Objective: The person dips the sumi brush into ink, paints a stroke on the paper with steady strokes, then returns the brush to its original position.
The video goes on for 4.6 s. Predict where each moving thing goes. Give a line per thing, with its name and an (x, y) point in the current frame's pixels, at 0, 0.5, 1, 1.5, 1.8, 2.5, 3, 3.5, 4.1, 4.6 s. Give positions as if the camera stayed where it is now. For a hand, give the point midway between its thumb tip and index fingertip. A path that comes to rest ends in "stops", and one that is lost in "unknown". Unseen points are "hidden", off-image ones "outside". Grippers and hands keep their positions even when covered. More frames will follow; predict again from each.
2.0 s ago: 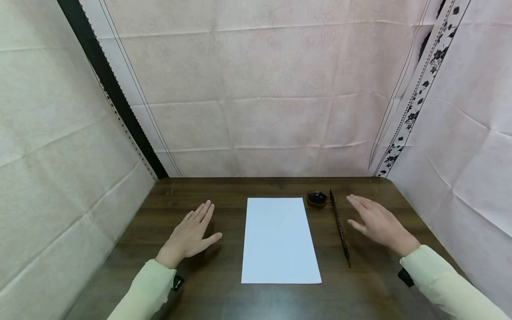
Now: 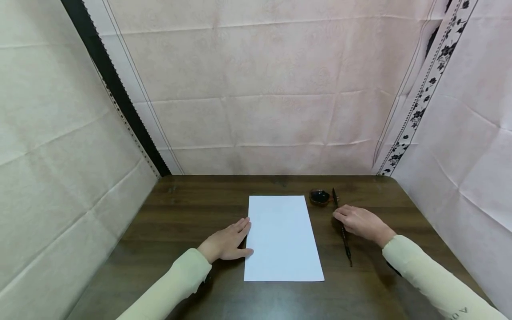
dark sumi calligraphy brush: (342, 227) (342, 227) (339, 228) (337, 225) (337, 221) (336, 207) (334, 185) (340, 156) (337, 155) (332, 169)
right hand: (337, 219) (338, 219) (335, 221) (335, 221) (335, 218) (333, 205) (332, 185) (335, 164) (330, 163) (326, 173)

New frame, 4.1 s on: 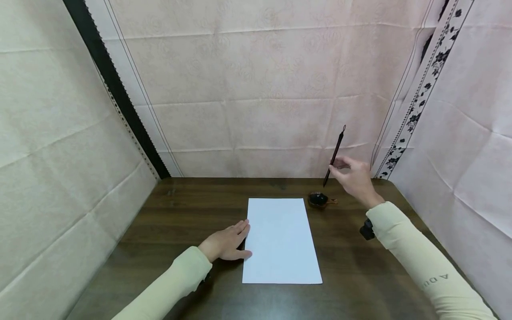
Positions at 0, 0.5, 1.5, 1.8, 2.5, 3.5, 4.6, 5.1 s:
dark sumi calligraphy brush: (334, 157) (330, 172) (328, 175) (327, 177) (329, 177) (326, 175) (326, 176) (331, 172)
right hand: (328, 165) (325, 175) (323, 179) (322, 181) (325, 181) (321, 179) (322, 180) (325, 176)

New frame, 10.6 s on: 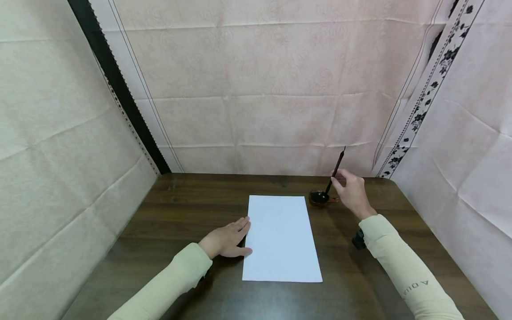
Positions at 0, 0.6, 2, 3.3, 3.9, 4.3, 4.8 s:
dark sumi calligraphy brush: (334, 174) (334, 174) (310, 169) (270, 196) (267, 200) (268, 200) (274, 199)
right hand: (330, 177) (330, 176) (301, 175) (263, 203) (261, 207) (263, 207) (269, 206)

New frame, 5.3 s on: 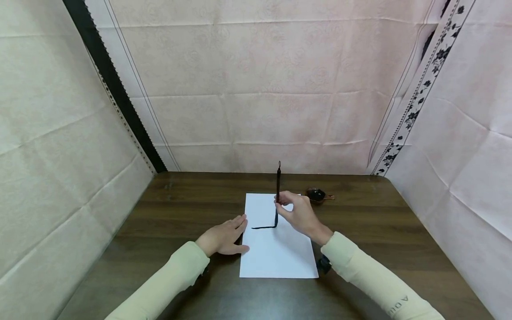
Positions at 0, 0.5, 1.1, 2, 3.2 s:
dark sumi calligraphy brush: (278, 196) (287, 196) (304, 183) (324, 192) hidden
right hand: (273, 204) (283, 203) (298, 189) (319, 190) unknown

